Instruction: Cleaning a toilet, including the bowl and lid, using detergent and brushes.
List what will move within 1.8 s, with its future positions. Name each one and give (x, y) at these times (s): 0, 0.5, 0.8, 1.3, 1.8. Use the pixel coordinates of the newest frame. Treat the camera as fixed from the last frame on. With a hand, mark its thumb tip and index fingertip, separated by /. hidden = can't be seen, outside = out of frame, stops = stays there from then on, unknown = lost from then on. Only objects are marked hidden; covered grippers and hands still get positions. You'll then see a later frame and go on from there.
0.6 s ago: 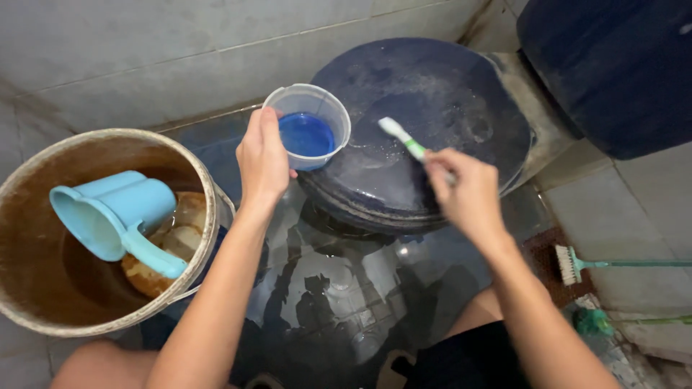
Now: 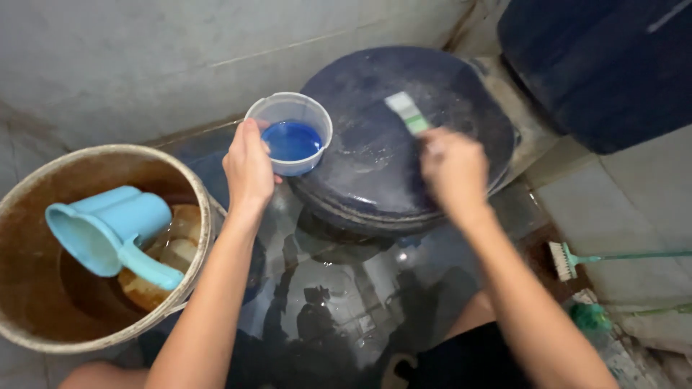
clear plastic cup of blue detergent: (289, 133) (282, 130) (275, 127) (276, 129) (331, 138)
white and green toothbrush: (417, 125) (460, 106) (399, 170) (421, 167) (481, 173)
left hand: (250, 120)/(271, 128) (238, 118)/(258, 128) (230, 117)/(252, 127) (233, 117)/(252, 127) (291, 124)/(299, 126)
right hand: (426, 142)/(422, 136) (454, 124)/(450, 118) (420, 183)/(411, 173) (422, 187)/(415, 178) (486, 189)/(486, 180)

